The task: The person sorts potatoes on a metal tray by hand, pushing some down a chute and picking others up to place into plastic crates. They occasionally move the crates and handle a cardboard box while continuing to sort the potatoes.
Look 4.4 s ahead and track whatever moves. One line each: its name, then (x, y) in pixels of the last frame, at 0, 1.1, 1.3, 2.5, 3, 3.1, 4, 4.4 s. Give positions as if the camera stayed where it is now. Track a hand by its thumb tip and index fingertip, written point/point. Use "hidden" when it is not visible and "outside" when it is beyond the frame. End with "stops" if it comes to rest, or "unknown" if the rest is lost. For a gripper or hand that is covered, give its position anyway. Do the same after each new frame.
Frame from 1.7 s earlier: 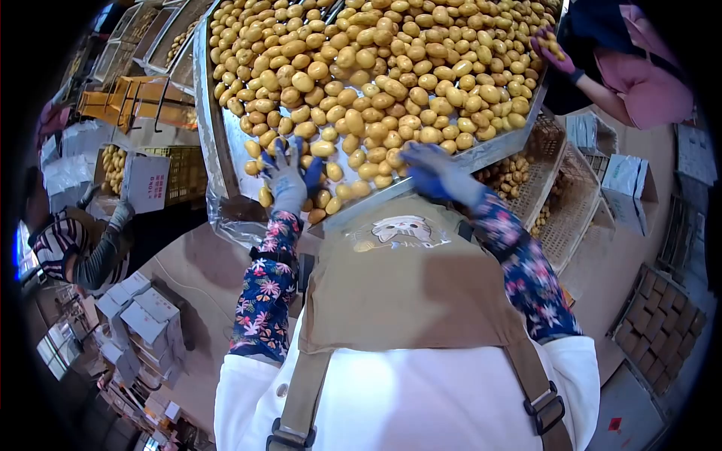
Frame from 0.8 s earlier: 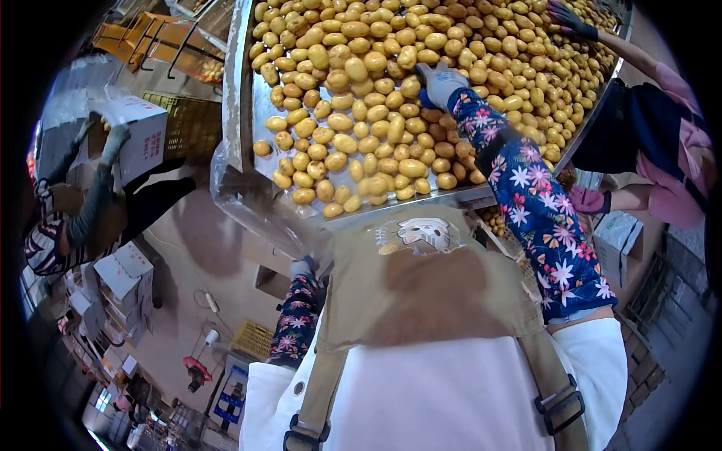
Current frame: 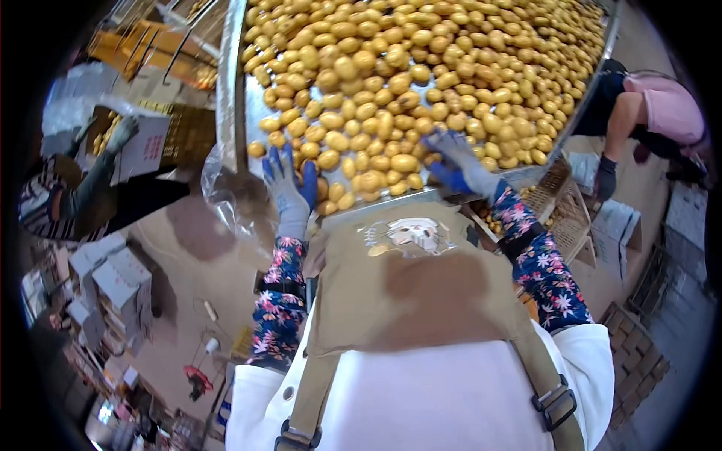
handful of potatoes: hidden (466, 113) (456, 86) hidden hidden hidden (495, 175) (525, 262)
left hand: (315, 165)/(295, 143) (368, 128)/(365, 105) (420, 108)/(425, 90) (330, 95)/(329, 75) (325, 189)/(305, 163) (327, 187)/(309, 161) (402, 185)/(411, 159) (336, 140)/(324, 115)
right hand: (438, 156)/(429, 144) (462, 109)/(461, 95) (451, 74)/(447, 62) (422, 153)/(414, 132) (379, 152)/(367, 136) (359, 157)/(345, 143) (493, 184)/(521, 150) (548, 252)/(527, 247)

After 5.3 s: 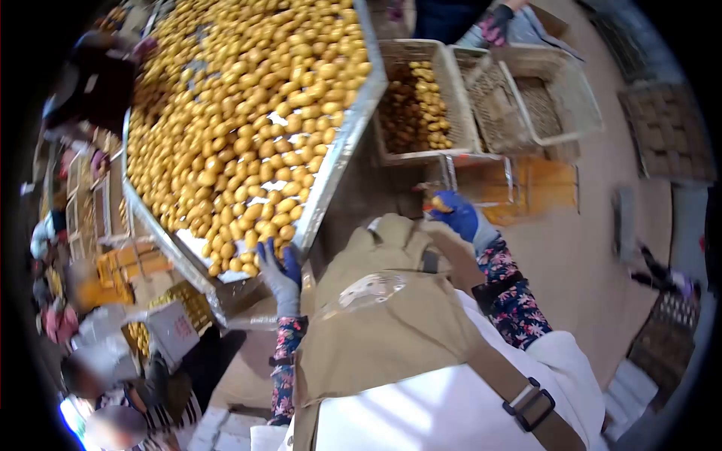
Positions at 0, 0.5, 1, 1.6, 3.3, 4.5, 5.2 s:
white plastic crate: (538, 96) (538, 96) (538, 96) (538, 96) (538, 90) (420, 13) outside
left hand: (286, 246)/(268, 235) (301, 228)/(283, 217) (289, 216)/(266, 225) (285, 221)/(270, 226) (298, 225)/(269, 229) (293, 226)/(270, 226) (288, 223)/(272, 223)
right hand: (454, 187)/(448, 182) (327, 158)/(321, 151) (309, 161)/(296, 160) (301, 171)/(290, 168) (485, 94)/(490, 93) (442, 69)/(446, 68) (422, 7)/(418, 8)

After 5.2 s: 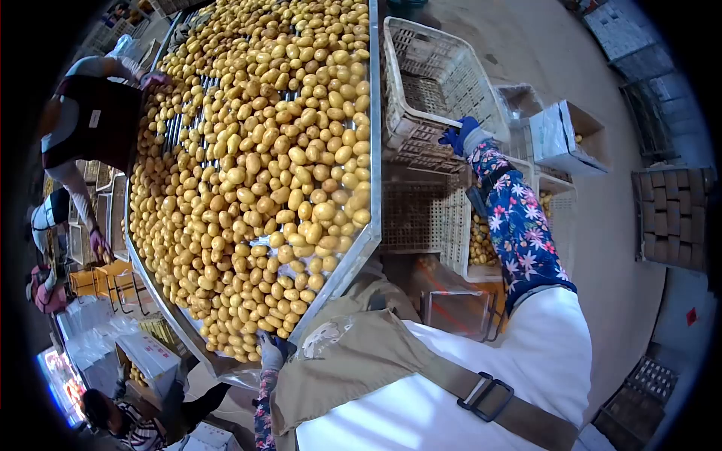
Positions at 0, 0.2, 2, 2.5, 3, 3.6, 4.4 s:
white plastic crate: (440, 96) (428, 108) hidden hidden hidden hidden hidden
left hand: (277, 333)/(264, 325) (275, 334)/(263, 328) (242, 340)/(244, 338) (238, 356)/(233, 347) (233, 361)/(229, 353) (202, 344)/(188, 340) (200, 307)/(202, 302)
right hand: (449, 122)/(444, 122) (423, 162)/(425, 162) (267, 323)/(265, 317) (246, 323)/(245, 319) (255, 336)/(257, 331) (278, 333)/(274, 325) (217, 283)/(212, 270)

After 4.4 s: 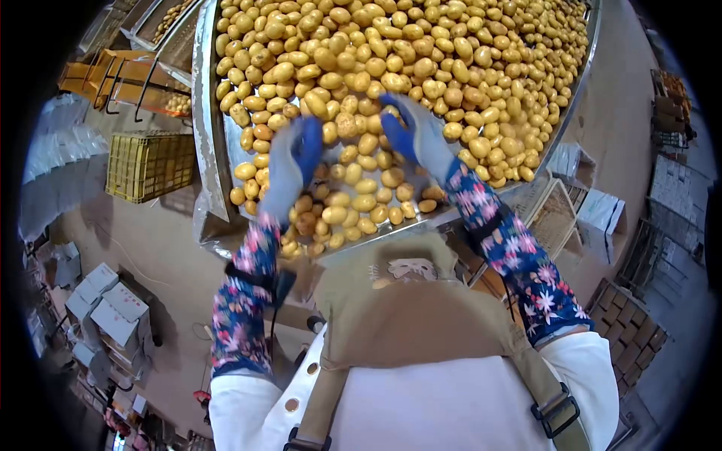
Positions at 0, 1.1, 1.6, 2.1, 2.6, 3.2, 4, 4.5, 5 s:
handful of potatoes: hidden hidden hidden hidden hidden hidden hidden (466, 102) (393, 162)
left hand: (317, 134)/(319, 129) (318, 234)/(312, 221) (343, 202)/(336, 188) (420, 70)/(410, 34) (384, 193)/(391, 174) (334, 187)/(335, 166) (372, 117)/(357, 107) (331, 141)/(353, 144) (372, 164)/(369, 142)
right hand: (388, 123)/(385, 103) (403, 225)/(396, 213) (434, 203)/(432, 188) (422, 172)/(413, 170) (450, 92)/(447, 59) (445, 197)/(431, 174) (457, 102)/(458, 92) (468, 79)/(454, 82) (377, 173)/(375, 144)

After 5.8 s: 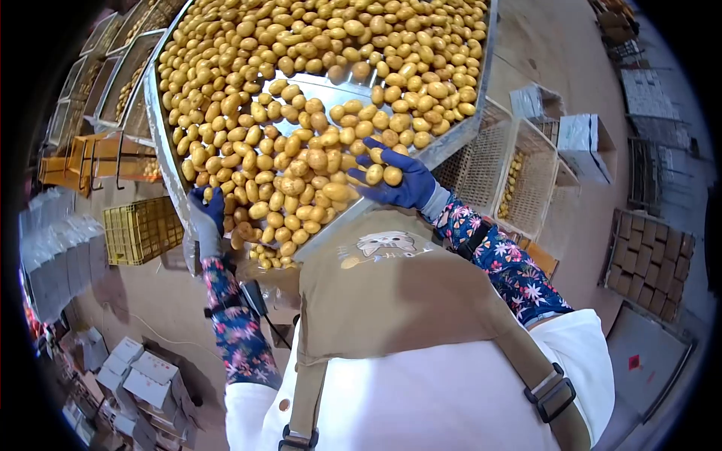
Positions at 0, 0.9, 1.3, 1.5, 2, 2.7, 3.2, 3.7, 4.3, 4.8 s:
plastic-lined cardboard box: (259, 271) (259, 271) (258, 274) (251, 271) (243, 267) (243, 267) (230, 261) stops
handful of potatoes: (381, 169) (483, 179) (518, 185) hidden hidden hidden hidden hidden hidden hidden
handful of potatoes: hidden hidden hidden hidden hidden hidden hidden (381, 166) (450, 171) (490, 177)
left hand: (220, 186)/(208, 186) (365, 168)/(390, 166) (232, 248)/(206, 256) (263, 277)/(246, 292) (274, 293)/(263, 290) (253, 276)/(233, 286) (282, 201)/(265, 181) (321, 202)/(317, 180) (272, 189)/(253, 168) (303, 203)/(289, 179)
right hand: (386, 146)/(365, 140) (432, 209)/(423, 196) (525, 178)/(514, 172) (489, 163)/(469, 153) (338, 184)/(339, 174) (327, 207)/(317, 199) (302, 203)/(285, 190) (371, 174)/(367, 156) (368, 158)/(373, 126) (499, 159)/(487, 158)

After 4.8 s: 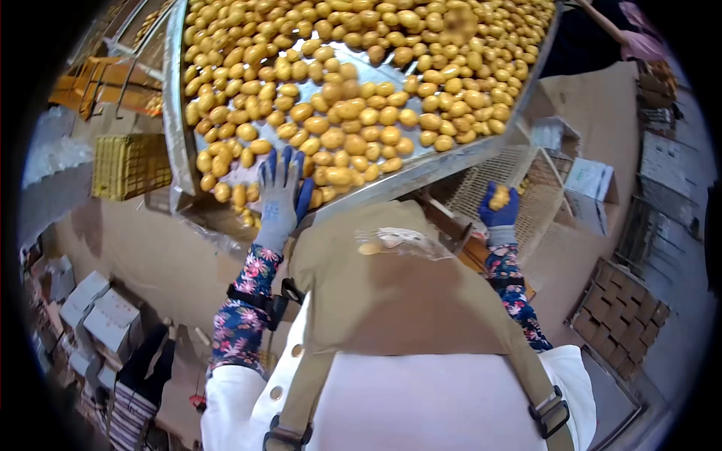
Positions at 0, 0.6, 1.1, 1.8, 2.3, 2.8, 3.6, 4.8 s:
yellow potato: hidden hidden hidden hidden hidden (341, 162) hidden (450, 146)
left hand: (307, 177)/(299, 149) (263, 158)/(252, 136) (316, 182)/(305, 150) (249, 179)/(244, 169) (288, 193)/(279, 169) (337, 175)/(318, 137) (309, 55)/(298, 52) (328, 160)/(308, 125)
right hand: (513, 184)/(501, 179) (511, 193)/(507, 186) (450, 138)/(438, 125) (375, 173)/(371, 153) (418, 132)/(422, 122) (326, 146)/(314, 138) (379, 129)/(389, 107) (449, 160)/(455, 141)

